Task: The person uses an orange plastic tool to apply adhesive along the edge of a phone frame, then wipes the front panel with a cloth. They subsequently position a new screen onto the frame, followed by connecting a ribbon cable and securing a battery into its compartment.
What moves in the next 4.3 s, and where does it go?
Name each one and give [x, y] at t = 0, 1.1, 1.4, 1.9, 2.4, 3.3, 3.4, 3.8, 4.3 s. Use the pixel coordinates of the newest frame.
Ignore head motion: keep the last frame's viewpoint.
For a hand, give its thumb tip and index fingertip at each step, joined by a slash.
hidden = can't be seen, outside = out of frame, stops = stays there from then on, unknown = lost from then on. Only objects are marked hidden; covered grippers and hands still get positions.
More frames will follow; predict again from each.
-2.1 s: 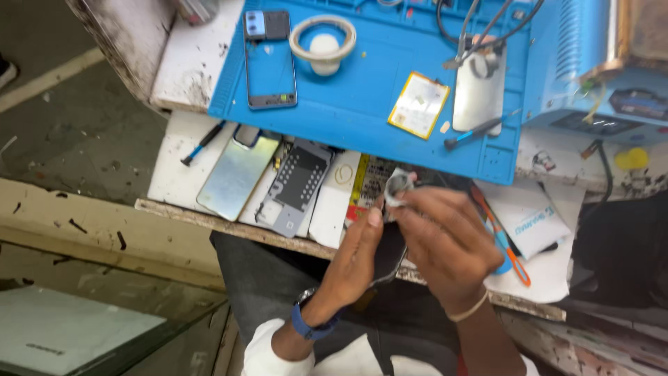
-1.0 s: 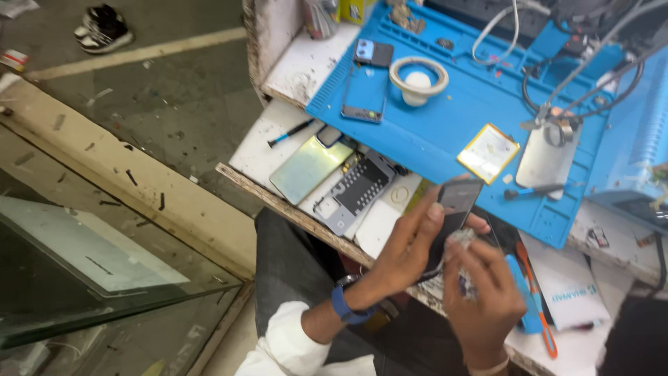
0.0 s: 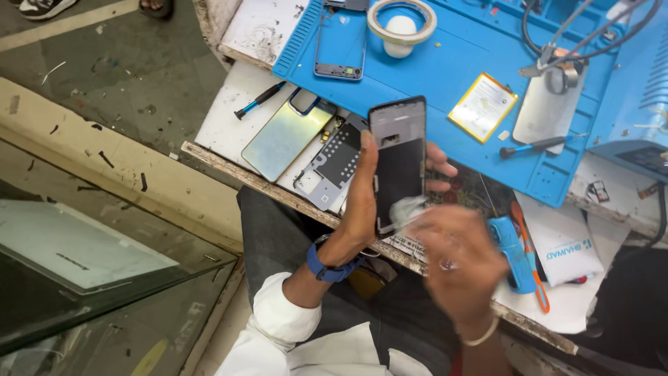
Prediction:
black phone frame with exposed circuitry: [399, 165] [386, 154] [386, 154] [392, 166] [386, 181] [453, 213] [451, 215] [441, 210] [441, 210]
small crumpled white cloth: [407, 213] [398, 225] [394, 224] [419, 204] [479, 144] hidden hidden hidden hidden
blue electric glue remover tool: [512, 254] [512, 254] [512, 254] [512, 254] [512, 254] [512, 254] [512, 254] [515, 248] [500, 238]
left hand: [362, 135]/[436, 151] [336, 147]/[422, 137] [336, 146]/[423, 140] [346, 152]/[432, 149] [378, 175]/[401, 145] [344, 225]/[347, 213] [324, 223]/[325, 212] [365, 250]/[366, 244] [354, 245]/[355, 238]
right hand: [423, 232]/[418, 226] [415, 249]/[405, 235] [417, 239]/[408, 222] [436, 219]/[427, 207] [485, 175]/[486, 160] [474, 247]/[464, 237] [472, 251]/[475, 241] [502, 258]/[529, 238] [494, 241]/[520, 217]

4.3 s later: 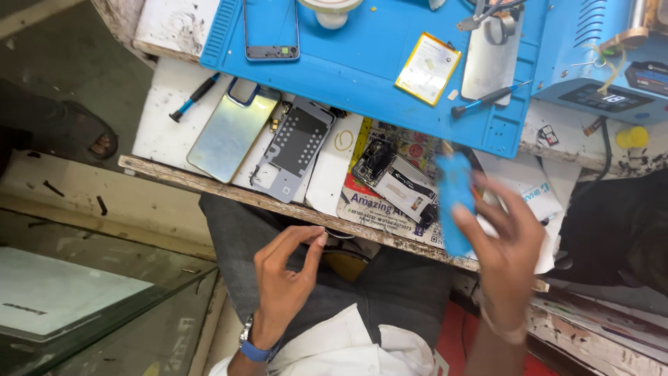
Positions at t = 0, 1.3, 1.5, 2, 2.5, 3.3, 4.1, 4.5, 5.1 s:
blue electric glue remover tool: [456, 204] [386, 58] stops
white protective sleeve with blue logo: [525, 186] [504, 195] [455, 220] [419, 173] hidden hidden hidden hidden hidden
replacement phone screen with ribbon cable: hidden hidden hidden hidden [456, 236] [479, 236] [452, 232] [468, 261] [580, 268]
left hand: [319, 237]/[319, 229] [406, 251]/[409, 224] [436, 225]/[444, 207] [469, 193]/[477, 143] [326, 9]/outside [436, 240]/[466, 232] [432, 288]/[467, 243] [427, 302]/[463, 287] [401, 203]/[388, 147]
right hand: [453, 207]/[475, 177] [501, 225]/[524, 193] [458, 257]/[482, 219] [449, 239]/[436, 225] [490, 257]/[488, 243] [468, 255]/[500, 242] [485, 262]/[515, 229] [496, 293]/[457, 235] [544, 288]/[599, 253]

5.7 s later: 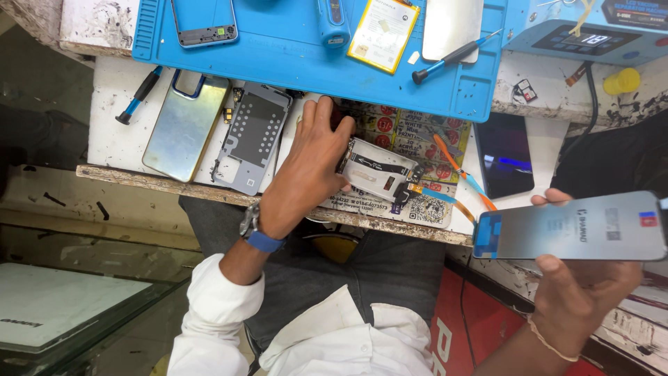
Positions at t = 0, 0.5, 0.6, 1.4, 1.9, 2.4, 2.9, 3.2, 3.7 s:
black phone frame with exposed circuitry: [367, 168] [347, 201] [337, 198] [341, 183] [341, 182] [333, 182] [333, 171] [337, 169] [351, 168]
replacement phone screen with ribbon cable: [569, 230] [502, 193] [484, 197] [416, 167] [388, 170] [374, 168] [355, 165] [359, 166] [366, 166]
left hand: [347, 183]/[350, 131] [315, 197]/[322, 184] [310, 195]/[318, 186] [329, 195]/[342, 161] [336, 199]/[343, 140] [335, 173]/[342, 125] [310, 147]/[331, 113] [324, 150]/[334, 114] [356, 174]/[340, 120]
right hand: [543, 249]/[587, 214] [477, 230]/[510, 174] [465, 235]/[490, 178] [406, 213]/[422, 161] [380, 207]/[393, 155] [367, 206]/[383, 156] [350, 200]/[370, 155] [350, 204]/[371, 160] [357, 193]/[375, 156]

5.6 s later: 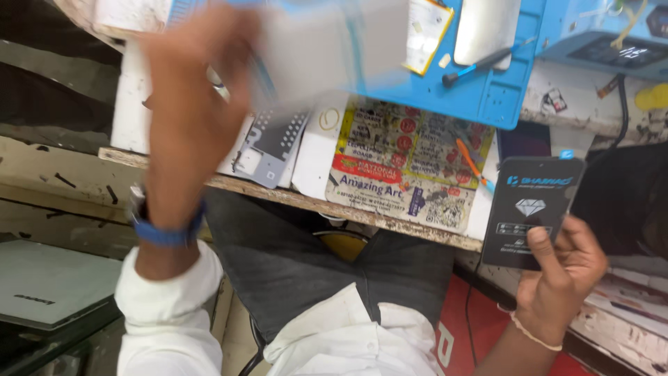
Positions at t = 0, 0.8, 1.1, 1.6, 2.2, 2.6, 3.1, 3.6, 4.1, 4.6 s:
black phone frame with exposed circuitry: hidden [407, 183] [400, 184] [396, 185] [399, 183] [391, 179] stops
white protective sleeve with blue logo: [329, 52] [357, 189] [352, 186] [380, 214] [380, 214] hidden hidden hidden hidden hidden
left hand: [211, 57]/[221, 25] [363, 210]/[375, 137] [362, 211]/[370, 139] [365, 217]/[374, 143] [374, 212]/[379, 190] [374, 210]/[382, 191] [373, 212]/[376, 189] stops
right hand: [533, 232]/[547, 221] [417, 202]/[413, 196] [406, 217]/[404, 201] [404, 219]/[394, 203] [466, 195]/[467, 190] [439, 203]/[441, 192] [385, 203]/[389, 186] [385, 201]/[388, 187] [387, 203]/[392, 191] [396, 203]/[391, 196]

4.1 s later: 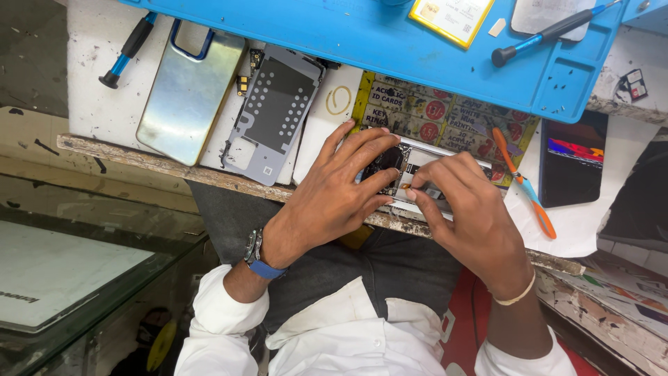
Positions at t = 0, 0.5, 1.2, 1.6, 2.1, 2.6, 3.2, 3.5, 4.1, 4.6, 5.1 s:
black phone frame with exposed circuitry: [420, 175] [416, 174] [432, 163] [434, 166] [433, 165] [437, 164] [431, 170] stops
left hand: [391, 205]/[394, 176] [388, 204]/[397, 172] [386, 197]/[397, 185] [382, 198]/[399, 185] [384, 193]/[401, 184] [382, 197]/[396, 183] stops
right hand: [411, 196]/[417, 183] [420, 196]/[416, 189] [420, 199]/[416, 187] [424, 201]/[416, 184] [428, 200]/[416, 184] [428, 197]/[418, 183] [421, 195]/[415, 183] stops

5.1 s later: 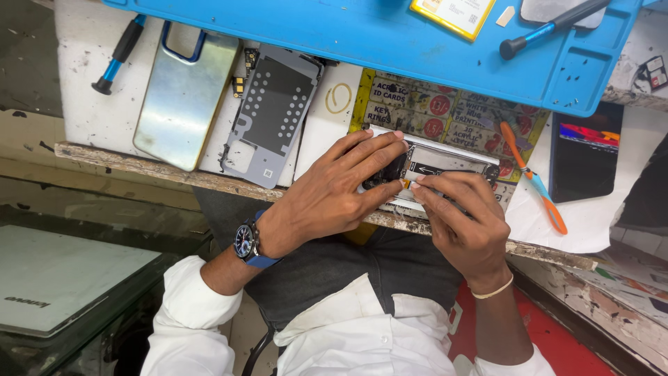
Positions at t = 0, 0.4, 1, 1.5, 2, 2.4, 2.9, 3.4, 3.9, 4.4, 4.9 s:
black phone frame with exposed circuitry: [430, 171] [437, 191] [439, 208] [433, 216] [487, 268] stops
yellow-edged phone battery: [452, 10] [452, 10] [452, 10] outside [535, 216] [522, 281] [463, 297] [582, 289] [563, 214] [497, 216] [464, 209]
left hand: [386, 199]/[399, 185] [379, 200]/[402, 187] [379, 200]/[408, 179] [389, 211]/[407, 167] [440, 237]/[448, 201] [451, 256]/[458, 247] [422, 258]/[422, 262] [461, 268]/[454, 228] [488, 282]/[458, 206] [485, 281]/[473, 229] [477, 277]/[469, 247]
right hand: [420, 195]/[416, 186] [437, 195]/[440, 188] [462, 82]/[482, 58] outside [577, 208]/[563, 183] [522, 259]/[529, 241] [466, 290]/[462, 276] [594, 308]/[569, 236] [542, 231]/[594, 179] [467, 230]/[530, 179] [442, 226]/[482, 169]

